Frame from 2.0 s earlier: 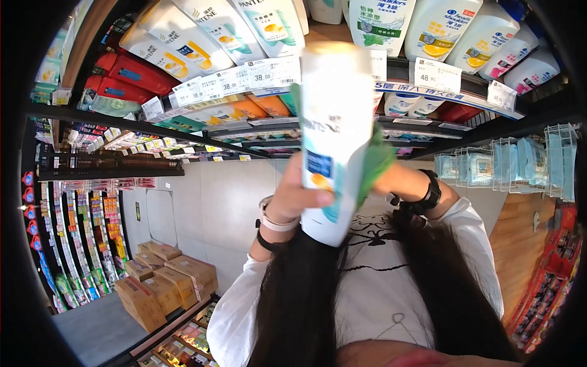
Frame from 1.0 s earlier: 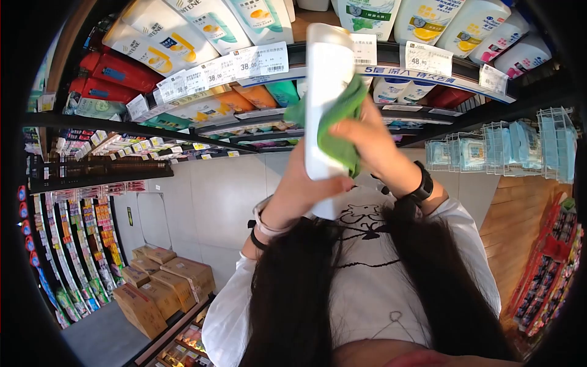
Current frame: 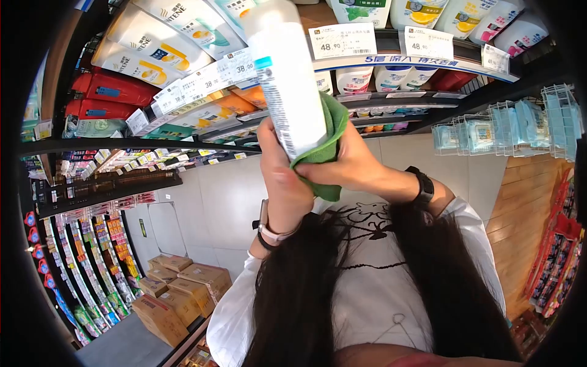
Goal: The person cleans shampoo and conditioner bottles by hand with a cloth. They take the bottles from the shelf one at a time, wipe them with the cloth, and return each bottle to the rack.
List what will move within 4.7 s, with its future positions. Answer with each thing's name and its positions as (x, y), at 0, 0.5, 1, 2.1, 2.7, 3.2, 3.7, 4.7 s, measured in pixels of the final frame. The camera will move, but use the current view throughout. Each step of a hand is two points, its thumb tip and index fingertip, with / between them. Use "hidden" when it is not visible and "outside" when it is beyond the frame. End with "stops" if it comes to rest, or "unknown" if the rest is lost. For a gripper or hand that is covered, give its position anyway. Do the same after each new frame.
green cleaning cloth: (328, 147) (344, 81) (341, 115) (397, 98) (465, 118) (472, 108) (475, 106) (456, 115)
white Pantene bottle with teal and navy label: (289, 87) (308, 81) (276, 82) (264, 99) outside outside outside outside
Head & Shoulders pump bottle with green label: (360, 9) (360, 9) (360, 9) (360, 9) (360, 9) (360, 9) (360, 9) outside
left hand: (285, 158)/(278, 111) (364, 159)/(296, 103) (315, 162)/(276, 93) (174, 108)/(161, 42) unknown
right hand: (298, 167)/(302, 100) (334, 38)/(307, 51) (316, 169)/(297, 117) (349, 124)/(374, 71) (500, 133)/(466, 89) (440, 88)/(447, 68) (445, 84)/(448, 70) (448, 145)/(455, 96)

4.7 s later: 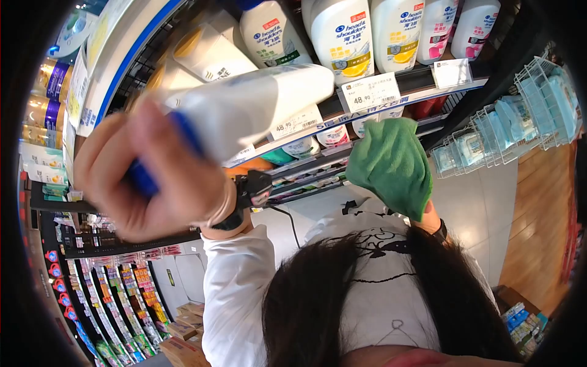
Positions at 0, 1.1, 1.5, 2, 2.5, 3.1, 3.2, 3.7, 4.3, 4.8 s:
green cleaning cloth: (391, 165) (343, 181) (312, 178) (284, 161) (299, 162) (300, 196) (306, 180) (331, 176) (312, 208) (374, 163)
Head & Shoulders pump bottle with green label: (243, 108) (323, 161) (289, 167) (317, 203) (321, 174) (298, 148) (313, 159) (284, 184) (247, 158) (232, 155)
left hand: (147, 101)/(127, 111) (323, 198)/(313, 161) (269, 194)/(262, 167) (297, 220)/(288, 179) (323, 239)/(297, 172) (314, 222)/(264, 170) (318, 239)/(283, 175) (229, 260)/(307, 213) (201, 193)/(212, 148) (227, 174)/(188, 129)
right hand: (380, 199)/(391, 144) (328, 165)/(319, 146) (291, 188)/(289, 153) (261, 165)/(267, 121) (285, 127)/(290, 107) (276, 209)/(271, 153) (291, 175)/(277, 136) (363, 139)/(294, 129) (296, 213)/(288, 172) (393, 150)/(382, 136)

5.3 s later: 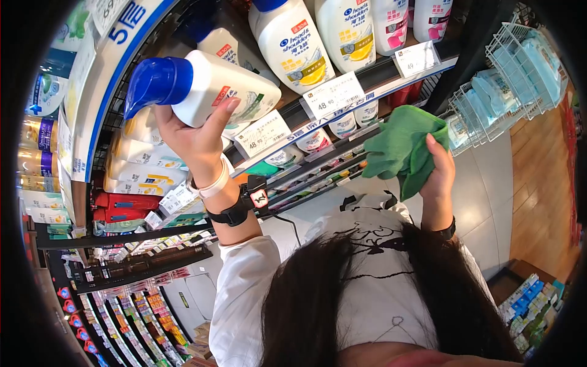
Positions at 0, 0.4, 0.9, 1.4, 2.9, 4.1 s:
green cleaning cloth: (405, 147) (407, 144) (401, 147) (360, 199) (380, 111) (352, 114)
Head & Shoulders pump bottle with green label: (218, 90) (242, 77) (237, 71) stops
left hand: (236, 98)/(182, 71) (250, 78)/(217, 51) (227, 78)/(190, 57) (333, 211)/(328, 209) (414, 162)/(404, 160) (236, 91)/(192, 76)
right hand: (431, 135)/(417, 120) (433, 130)/(418, 116) (432, 149)/(407, 127) (343, 208)/(340, 176) (364, 160)/(345, 153) (318, 132)/(299, 101)

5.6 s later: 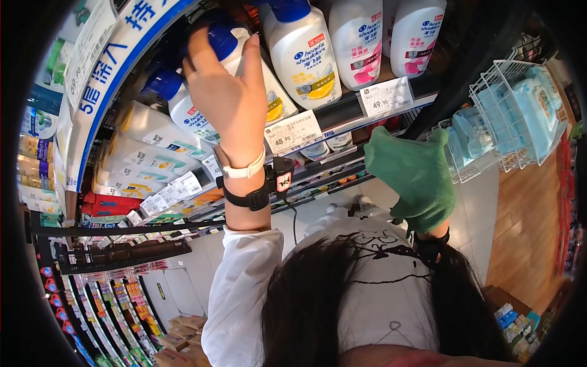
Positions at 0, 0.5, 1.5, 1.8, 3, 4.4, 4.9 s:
green cleaning cloth: (415, 176) (365, 163) (345, 188) (332, 223) (292, 194) (393, 167) (417, 169)
Head & Shoulders pump bottle with lemon label: (252, 78) (219, 209) (284, 188) (253, 194) (265, 161) (205, 141) (241, 93)
left hand: (259, 43)/(204, 28) (144, 251)/(81, 232) (297, 228)/(277, 176) (220, 231)/(246, 184) (237, 196)/(248, 162) (234, 125)/(129, 156) (263, 81)/(209, 66)
right hand: (416, 190)/(415, 161) (331, 183)/(323, 146) (307, 195)/(297, 175) (300, 236)/(289, 221) (270, 209)/(264, 163) (405, 144)/(370, 127) (409, 153)/(396, 130)

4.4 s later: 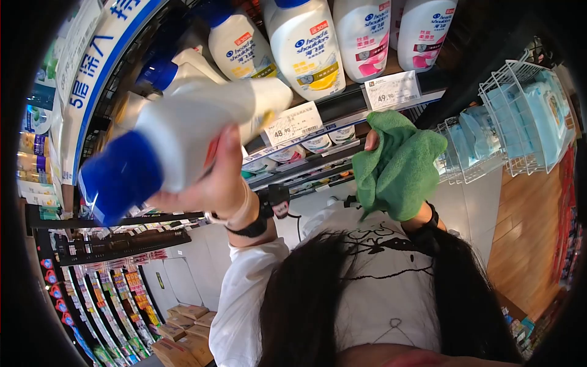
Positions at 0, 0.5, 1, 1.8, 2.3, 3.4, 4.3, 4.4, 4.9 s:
green cleaning cloth: (397, 165) (422, 169) (409, 164) (418, 182) (417, 179) (351, 151) (348, 141) (354, 143) (373, 134)
Head & Shoulders pump bottle with lemon label: (197, 133) (237, 83) (246, 76) stops
wide Head & Shoulders pump bottle with lemon label: (306, 48) (306, 48) (306, 48) (310, 47) (300, 67) (331, 147) (332, 156) (332, 157) (341, 158)
left hand: (224, 117)/(117, 151) (260, 70)/(202, 54) (223, 44)/(197, 42) outside (306, 25)/(282, 4) (279, 170)/(343, 141) (290, 153)/(343, 134) (295, 152)/(347, 132) (304, 150)/(349, 135)
right hand: (412, 142)/(375, 121) (415, 151)/(402, 126) (420, 132)/(387, 123) (410, 182)/(405, 179) (408, 173)/(402, 166) (317, 172)/(345, 104) (336, 138)/(329, 90) (341, 132)/(334, 87) (360, 101)/(340, 91)

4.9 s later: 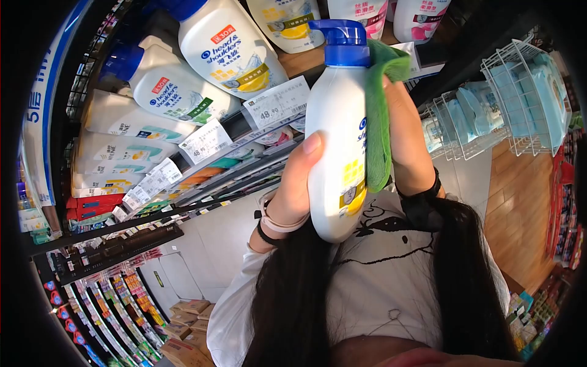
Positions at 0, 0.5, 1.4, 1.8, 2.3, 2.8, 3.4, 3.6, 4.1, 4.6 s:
green cleaning cloth: (381, 110) (378, 120) (367, 146) (358, 154) (362, 108) (397, 103) (361, 92) (315, 115) (339, 217) (324, 211)
wide Head & Shoulders pump bottle with lemon label: (338, 138) (346, 149) (310, 113) (288, 100) (328, 112) (349, 122) (316, 128) (324, 155) (301, 98) (274, 96)
left hand: (302, 132)/(350, 112) (322, 134)/(330, 94) (325, 160)/(285, 99) (293, 124)/(249, 79) (346, 148)/(308, 89) (369, 194)/(316, 97) (293, 144)/(293, 94) (281, 148)/(312, 99) (237, 118)/(298, 83) (212, 109)/(305, 76)
right hand: (365, 73)/(339, 62) (363, 59)/(321, 56) (380, 101)/(336, 75) (349, 162)/(331, 110) (333, 86)/(330, 64) (385, 29)/(354, 46) (332, 131)/(334, 61) (341, 189)/(283, 103) (355, 238)/(326, 199) (348, 227)/(307, 198)

